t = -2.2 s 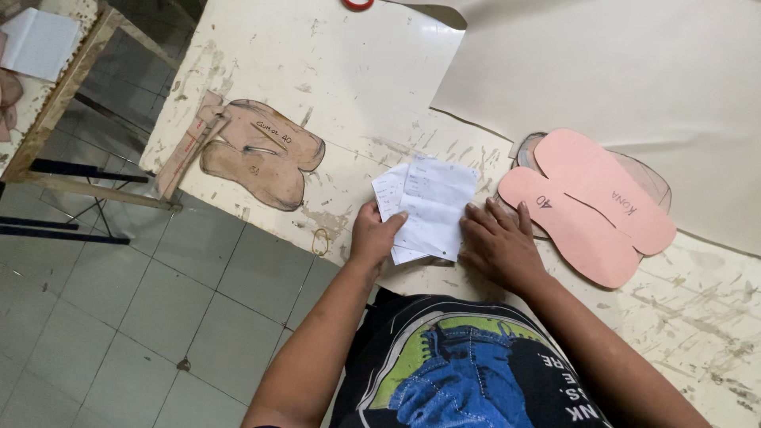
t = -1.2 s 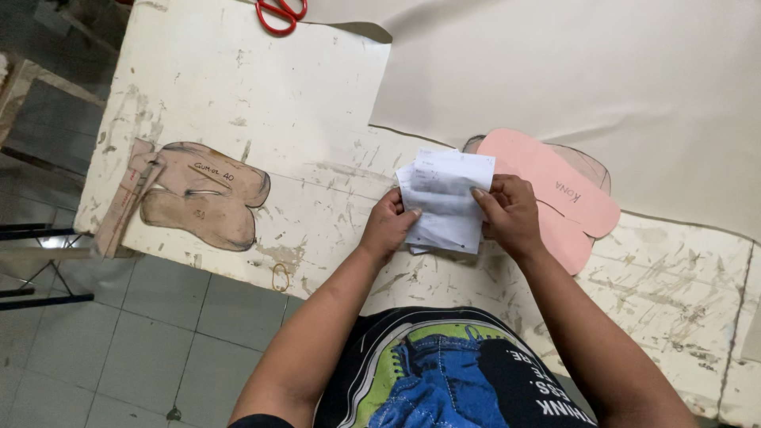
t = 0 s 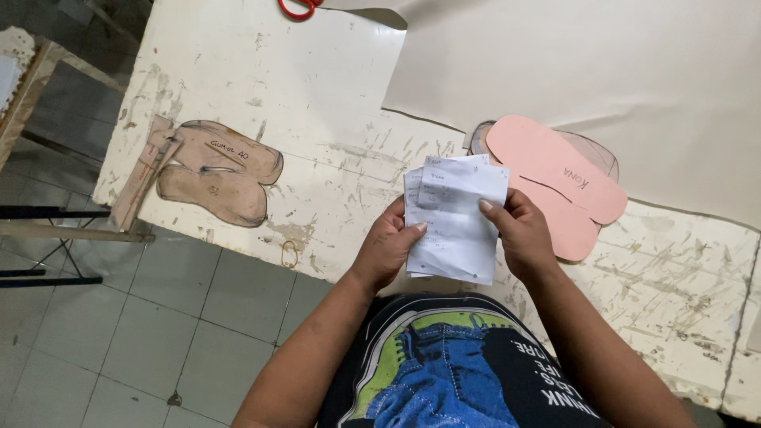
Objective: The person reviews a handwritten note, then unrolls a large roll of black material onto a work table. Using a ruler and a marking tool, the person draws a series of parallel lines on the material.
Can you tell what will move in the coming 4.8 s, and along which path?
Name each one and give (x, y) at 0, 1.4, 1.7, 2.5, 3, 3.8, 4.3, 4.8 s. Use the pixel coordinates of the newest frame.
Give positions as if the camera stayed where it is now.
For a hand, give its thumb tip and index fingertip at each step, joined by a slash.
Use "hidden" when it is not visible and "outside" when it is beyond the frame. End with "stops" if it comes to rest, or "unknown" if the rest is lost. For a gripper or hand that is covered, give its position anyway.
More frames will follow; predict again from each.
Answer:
single handwritten note sheet: (460, 221) (463, 225) (460, 214) (469, 202) (468, 201) (468, 208) (498, 191) (550, 171)
folded handwritten note: (413, 200) (411, 210) (405, 206) (406, 203) (406, 201) (413, 203) (425, 200) (445, 195)
left hand: (424, 225)/(432, 199) (422, 226)/(429, 212) (420, 219)/(425, 208) (405, 209)/(414, 199) (404, 208)/(414, 197) (416, 218)/(419, 189) (410, 218)/(414, 187) (407, 218)/(411, 188)
right hand: (485, 204)/(483, 195) (496, 204)/(495, 192) (521, 191)/(516, 180) (499, 213)/(499, 207) (498, 211)/(497, 204) (480, 225)/(486, 204) (512, 205)/(515, 193) (579, 184)/(559, 174)

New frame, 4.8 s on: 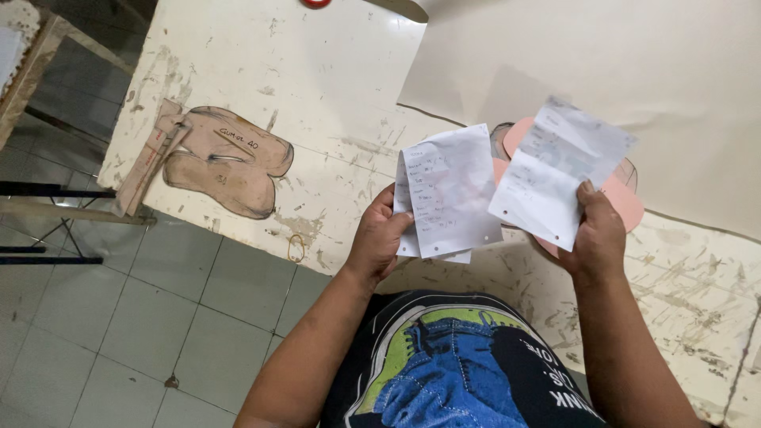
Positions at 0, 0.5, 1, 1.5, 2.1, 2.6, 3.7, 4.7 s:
folded handwritten note: (451, 193) (453, 194) (452, 195) (450, 197) (454, 201) (457, 200) (469, 217) (481, 227)
left hand: (412, 214)/(416, 184) (410, 215)/(417, 186) (410, 215)/(417, 188) (409, 203)/(418, 188) (413, 211)/(424, 190) (419, 221)/(428, 192) (425, 229)/(441, 203) (433, 237)/(452, 206)
right hand: (586, 188)/(567, 177) (574, 195)/(609, 178) (494, 220)/(493, 214) (491, 225)/(490, 221) (484, 227)/(477, 223) (482, 229)/(479, 223) (602, 173)/(565, 130) (516, 202)/(506, 166)

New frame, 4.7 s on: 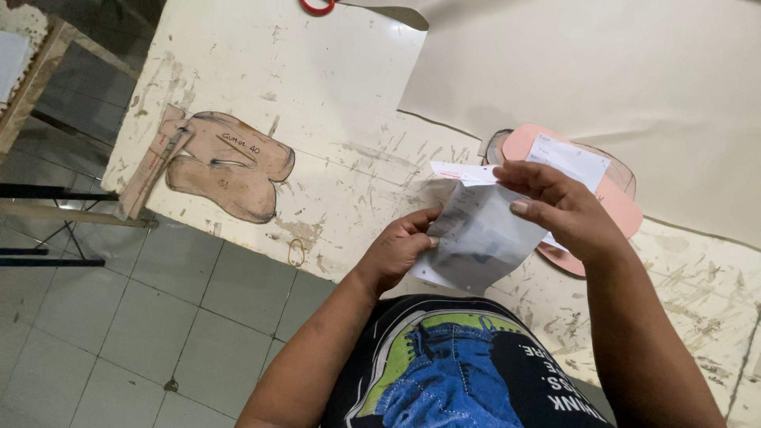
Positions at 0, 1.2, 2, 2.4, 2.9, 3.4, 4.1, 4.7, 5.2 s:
single handwritten note sheet: (568, 166) (568, 166) (561, 190) (554, 199) (462, 224) (445, 221) (400, 211) (362, 211) (323, 211)
folded handwritten note: (482, 232) (481, 214) (440, 206) (452, 204) (435, 210) (420, 198) (366, 196) hidden hidden
stack of pink insole templates: (606, 202) (606, 202) (606, 202) (606, 202) (606, 202) (573, 218) (572, 191) (420, 153) (354, 152)
left hand: (434, 241)/(452, 210) (432, 235)/(442, 214) (409, 230)/(412, 217) (421, 228)/(426, 214) (420, 233)/(439, 239) (420, 235)/(425, 227) (383, 222)/(389, 209) (363, 198)/(369, 183) (359, 208)/(377, 196)
right hand: (517, 207)/(506, 171) (529, 197)/(535, 167) (537, 231)/(596, 202) (557, 234)/(598, 204) (472, 276)/(507, 236) (574, 260)/(652, 279) (587, 222)/(645, 228) (481, 186)/(485, 172) (428, 214)/(438, 202)

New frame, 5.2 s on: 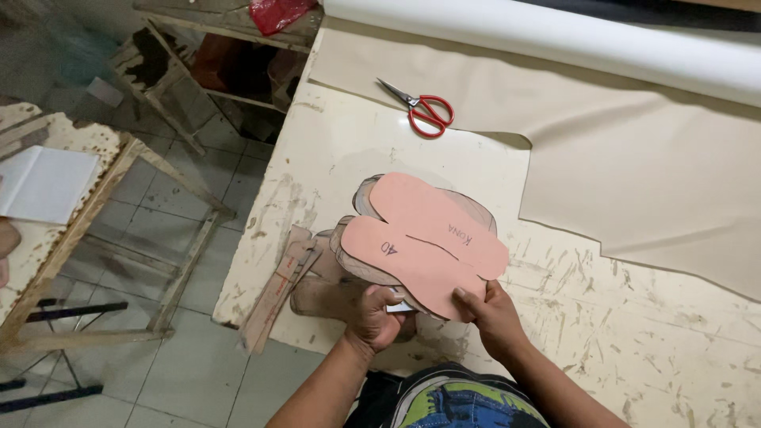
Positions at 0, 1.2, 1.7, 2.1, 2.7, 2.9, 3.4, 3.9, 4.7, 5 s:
single handwritten note sheet: (401, 307) hidden hidden hidden (356, 214) (348, 207) (323, 186) stops
stack of pink insole templates: (422, 244) (361, 195) (365, 180) (367, 175) (368, 168) (361, 154) (357, 142) stops
brown insole templates: (326, 285) (326, 285) (326, 285) (326, 285) (326, 285) (326, 285) (326, 285) (363, 282) (404, 219) (382, 218)
bundle of cardboard strip templates: (277, 287) (277, 287) (277, 287) (277, 287) (277, 287) (282, 275) (294, 247) (298, 266) (322, 253) (349, 259)
red-handled scissors: (419, 109) (425, 130) stops
thin gold marking pen: (368, 264) (368, 264) (368, 264) (371, 241) (432, 263) (473, 261) (488, 258) (414, 252) (471, 238) (405, 268)
left hand: (396, 291)/(411, 277) (354, 232)/(349, 230) (367, 207)/(364, 203) (371, 192)/(368, 193) (371, 187)/(367, 187) (348, 170)/(328, 165) (310, 260)/(282, 236) (329, 285)/(300, 258) (336, 249)/(340, 238) (360, 257)/(364, 241)
right hand: (462, 291)/(464, 276) (429, 179)/(449, 182) (416, 256)/(417, 243) (396, 289)/(385, 264) (445, 288)/(449, 284) (469, 281)/(462, 289) (493, 266)/(482, 272) (437, 284)/(445, 247) (472, 252)/(478, 248) (439, 285)/(438, 275)

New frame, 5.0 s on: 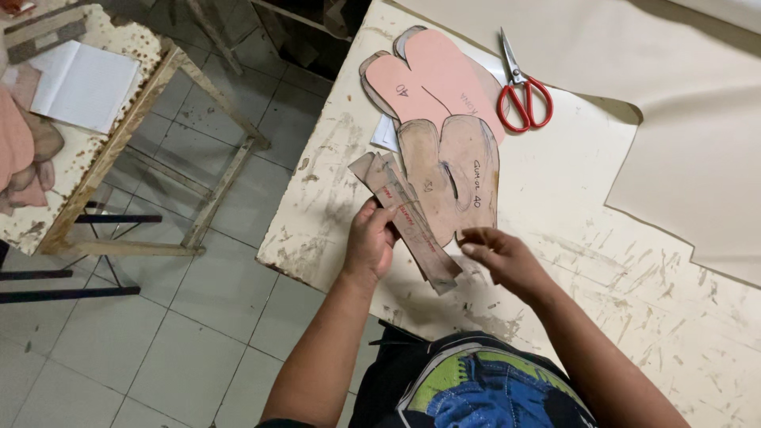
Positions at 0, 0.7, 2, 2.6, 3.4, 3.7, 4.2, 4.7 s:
bundle of cardboard strip templates: (407, 222) (398, 233) (418, 247) (379, 227) (374, 270) (367, 276) (354, 287) (342, 298)
red-handled scissors: (520, 87) (520, 87) (520, 87) (520, 87) (520, 87) (520, 87) (499, 126) (479, 187)
thin gold marking pen: (458, 238) (498, 233) (517, 269) (584, 208) (702, 66) (717, 49) (743, 20) (727, 151)
large white-beige material roll: (719, 18) (719, 18) (719, 18) (719, 18) outside outside outside (636, 70)
left hand: (391, 208)/(398, 192) (395, 223)/(407, 223) (402, 225)/(409, 221) (365, 211)/(342, 194) (362, 278)/(341, 253) (415, 224)/(393, 186) (425, 189)/(389, 142) (418, 234)/(378, 196)
right hand: (467, 249)/(467, 238) (483, 239)/(466, 242) (480, 268)/(476, 260) (526, 222)/(554, 197) (662, 91)/(683, 71) (687, 32)/(714, 23) (681, 41)/(717, 28) (672, 143)/(682, 146)

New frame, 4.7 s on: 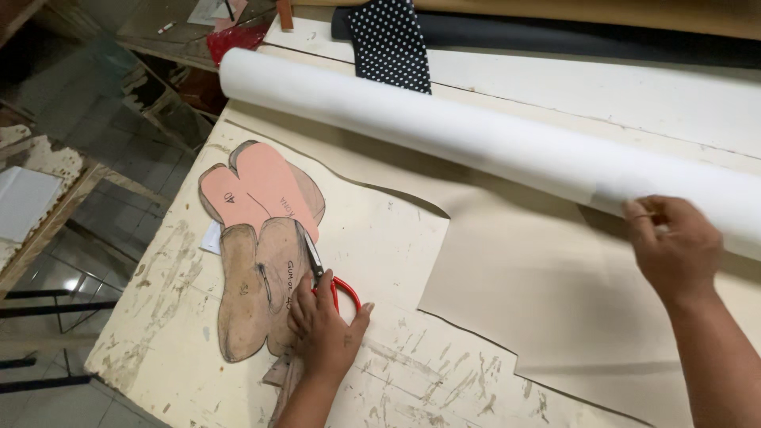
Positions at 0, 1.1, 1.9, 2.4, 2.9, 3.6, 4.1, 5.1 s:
thin gold marking pen: (648, 218) (629, 409) hidden hidden hidden hidden hidden outside
large white-beige material roll: (511, 149) (539, 312) outside hidden outside hidden hidden hidden
left hand: (369, 308)/(326, 271) (251, 202)/(271, 195) unknown
right hand: (623, 205)/(639, 207) (690, 409)/(646, 379) outside outside outside outside outside outside

